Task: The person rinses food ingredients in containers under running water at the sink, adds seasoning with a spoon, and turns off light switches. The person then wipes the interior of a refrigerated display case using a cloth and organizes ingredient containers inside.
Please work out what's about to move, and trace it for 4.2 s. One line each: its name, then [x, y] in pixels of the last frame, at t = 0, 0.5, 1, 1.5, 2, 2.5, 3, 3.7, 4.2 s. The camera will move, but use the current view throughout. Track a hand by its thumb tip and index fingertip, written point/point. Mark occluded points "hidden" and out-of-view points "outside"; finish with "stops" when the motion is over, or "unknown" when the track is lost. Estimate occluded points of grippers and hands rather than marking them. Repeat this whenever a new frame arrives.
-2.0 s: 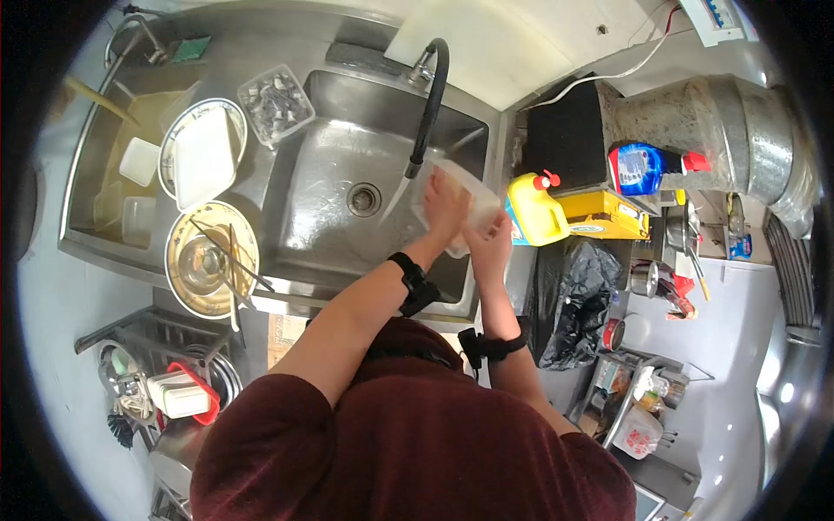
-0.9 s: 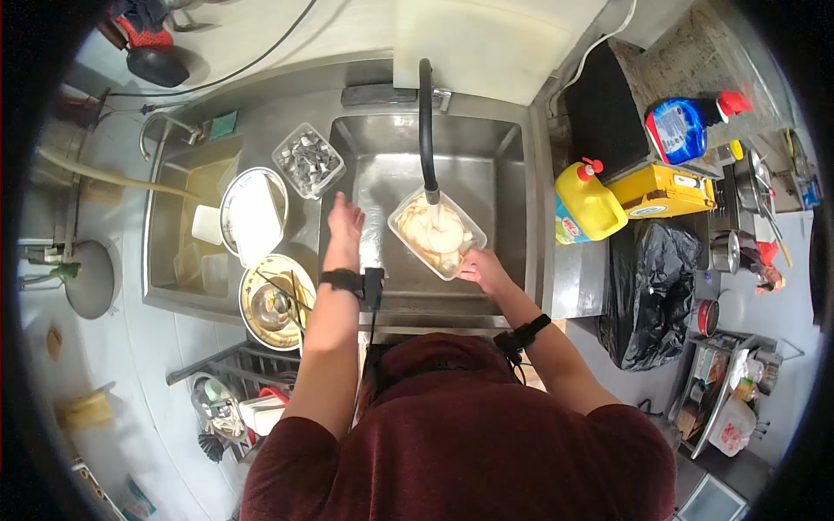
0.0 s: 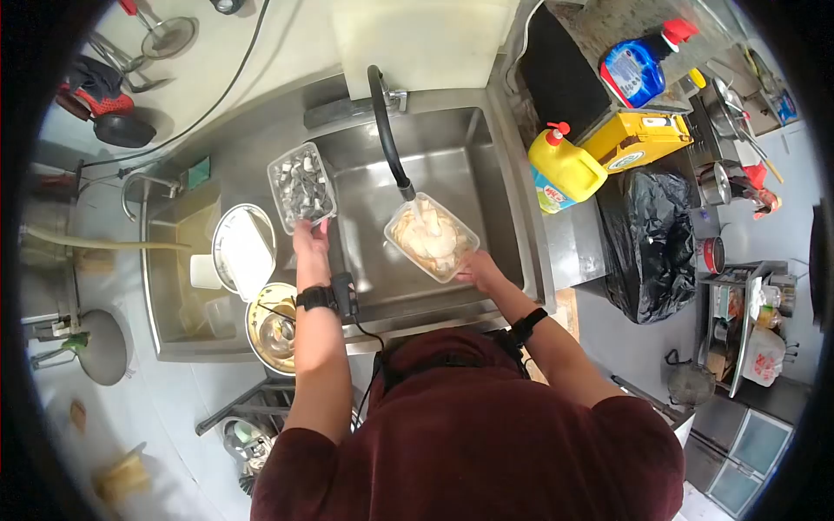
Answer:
plastic container of pale beige slices: [431, 237] [435, 244] [524, 381] outside outside outside outside stops
plastic container of black and white pieces: [301, 186] [321, 251] [458, 351] [548, 514] outside outside outside stops
left hand: [304, 218]/[305, 214] [304, 298]/[313, 298] [428, 370]/[428, 355] [536, 516]/[539, 509] outside outside outside outside outside
right hand: [462, 255]/[455, 252] [466, 266]/[458, 261] [530, 421]/[523, 408] outside outside outside outside outside outside

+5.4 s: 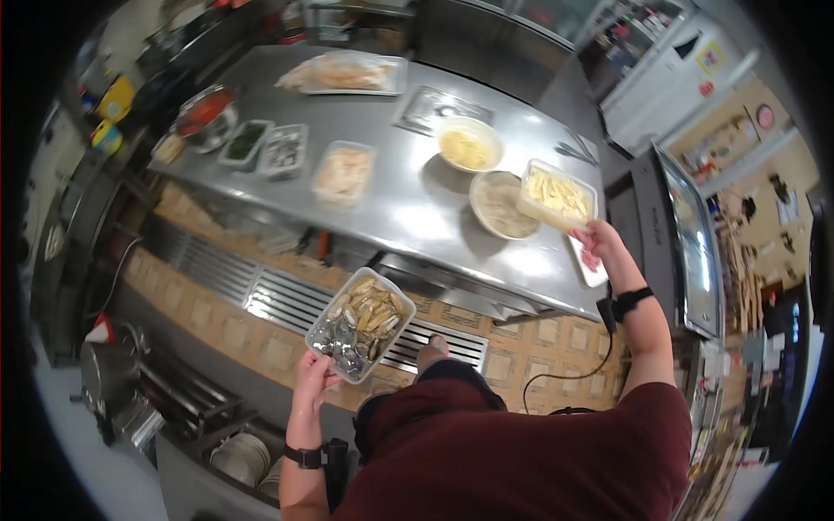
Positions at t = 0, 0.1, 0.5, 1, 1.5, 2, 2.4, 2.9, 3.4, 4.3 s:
plastic container of yellow strips: [558, 197] [509, 201] [225, 217] [103, 225] [84, 199] [68, 191] [70, 190] [70, 185] [73, 182] [76, 174]
plastic container of clams and shrimp: [361, 324] [305, 331] [158, 335] [86, 330] [53, 291] [50, 275] [52, 272] stops
left hand: [329, 360]/[331, 353] [283, 367]/[283, 361] [161, 372]/[160, 369] [91, 354]/[92, 354] [57, 304]/[58, 306] [52, 285]/[53, 285] [53, 282]/[55, 283] [46, 203]/[46, 206] [66, 188]/[67, 189] [76, 168]/[71, 175]
right hand: [586, 225]/[576, 225] [547, 224]/[538, 222] [252, 216]/[248, 211] [105, 219]/[106, 217] [84, 193]/[86, 193] [67, 186]/[68, 186] [71, 184]/[71, 184] [73, 174]/[73, 176] stops

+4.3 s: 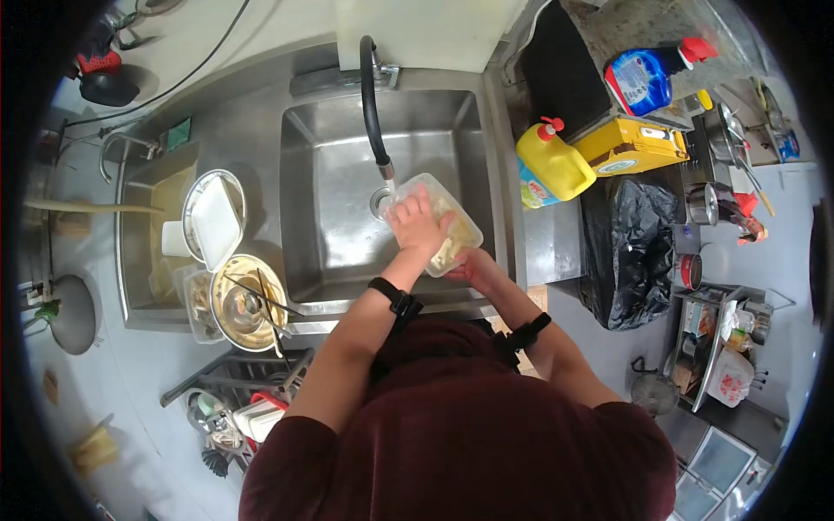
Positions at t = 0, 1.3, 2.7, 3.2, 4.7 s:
plastic container of yellow strips: [435, 225] [469, 217] [451, 191] [419, 204] [350, 261]
left hand: [450, 215]/[418, 185] [473, 198]/[440, 178] [471, 173]/[456, 163] [399, 176]/[398, 176] [314, 268]/[312, 265]
right hand: [457, 254]/[445, 245] [489, 241]/[504, 230] [435, 230]/[462, 201] [447, 214]/[444, 212] [429, 266]/[426, 267]

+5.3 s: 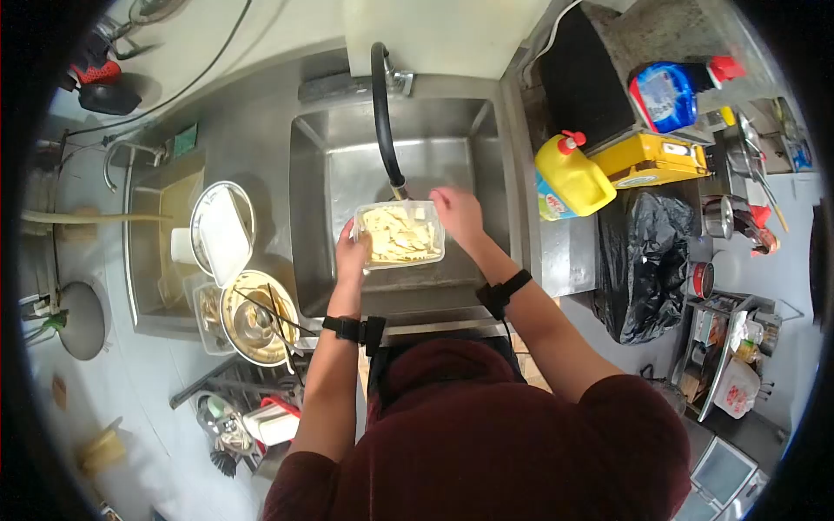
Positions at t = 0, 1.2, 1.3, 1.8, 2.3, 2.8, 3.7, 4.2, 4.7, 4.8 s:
plastic container of yellow strips: [399, 233] [395, 221] [395, 218] [414, 228] [467, 235] [482, 231] [476, 218] [412, 222] [400, 236] [402, 234]
left hand: [368, 233]/[355, 219] [417, 217]/[398, 189] [431, 228]/[411, 193] [441, 213]/[404, 186] [488, 222]/[455, 194] [495, 203]/[465, 184] [490, 196]/[469, 178] [375, 212]/[374, 196] [380, 244]/[390, 221] [379, 248]/[390, 225]
right hand: [428, 199]/[434, 193] [425, 239]/[417, 240] [425, 239]/[417, 237] [443, 254]/[434, 246] [491, 262]/[499, 256] [491, 258]/[521, 250] [462, 251]/[498, 231] [442, 230]/[435, 231] [435, 242]/[428, 237] [440, 240]/[432, 236]

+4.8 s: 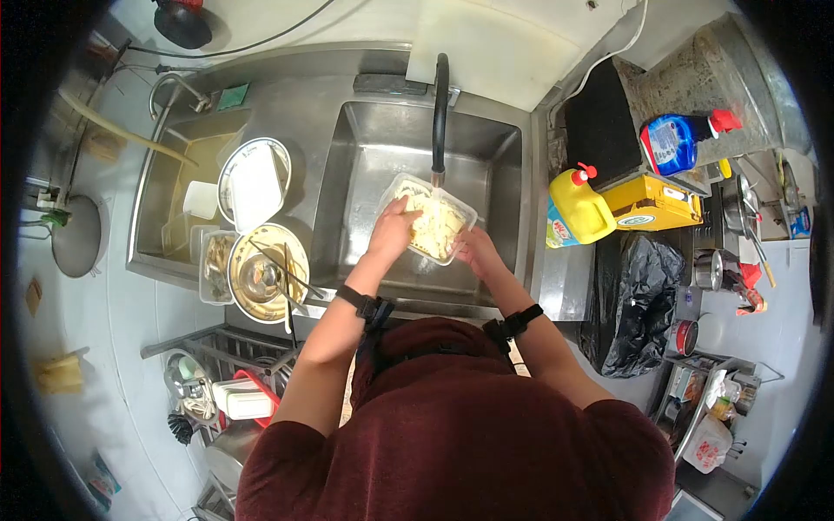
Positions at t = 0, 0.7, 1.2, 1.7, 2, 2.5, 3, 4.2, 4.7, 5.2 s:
plastic container of yellow strips: [429, 219] [440, 209] [437, 219] [448, 230] [478, 278] [542, 467] [569, 514] hidden hidden hidden
plastic container of clams and shrimp: [216, 266] [216, 266] [218, 264] [189, 284] [235, 302] [363, 339] [522, 364] [448, 307] [434, 214] [421, 191]
left hand: [406, 227]/[420, 209] [210, 277]/[199, 275] [214, 295]/[217, 292] [181, 320]/[188, 314] [285, 250]/[295, 248] [484, 345]/[484, 343] [515, 398]/[513, 396] [407, 334]/[406, 323] [406, 191]/[398, 183] [450, 182]/[424, 161]
right hand: [461, 230]/[454, 227] [469, 231]/[459, 228] [467, 245]/[458, 241] [471, 259]/[463, 255] [495, 311]/[484, 303] [528, 490]/[524, 480] [556, 520]/[556, 515] [541, 370]/[524, 358] [466, 230]/[459, 225] [450, 209]/[444, 200]

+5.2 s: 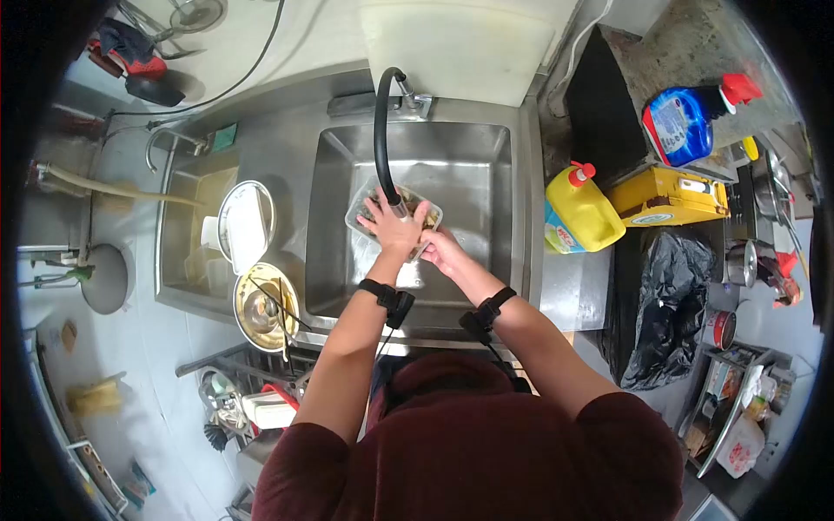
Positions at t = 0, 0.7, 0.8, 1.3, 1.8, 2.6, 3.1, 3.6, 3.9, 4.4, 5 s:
plastic container of clams and shrimp: [395, 218] [437, 240] [442, 243] [458, 245] [451, 239] [427, 243] [393, 228] [357, 245] [364, 237] [417, 244] [420, 248]
left hand: [420, 206]/[392, 187] [453, 228]/[425, 209] [459, 233]/[431, 212] [483, 242]/[470, 215] [471, 232]/[459, 209] [426, 234]/[426, 222] [360, 233]/[347, 225] [352, 272]/[364, 262] [359, 265]/[359, 248] [354, 243]/[358, 237] [357, 254]/[362, 246]
right hand: [422, 236]/[420, 224] [451, 264]/[454, 246] [460, 264]/[466, 250] [463, 275]/[477, 262] [434, 277]/[478, 252] [456, 265]/[452, 252] [423, 252]/[413, 233] [404, 214]/[402, 216] [389, 242]/[391, 247] [440, 274]/[435, 266] [444, 278]/[441, 268]

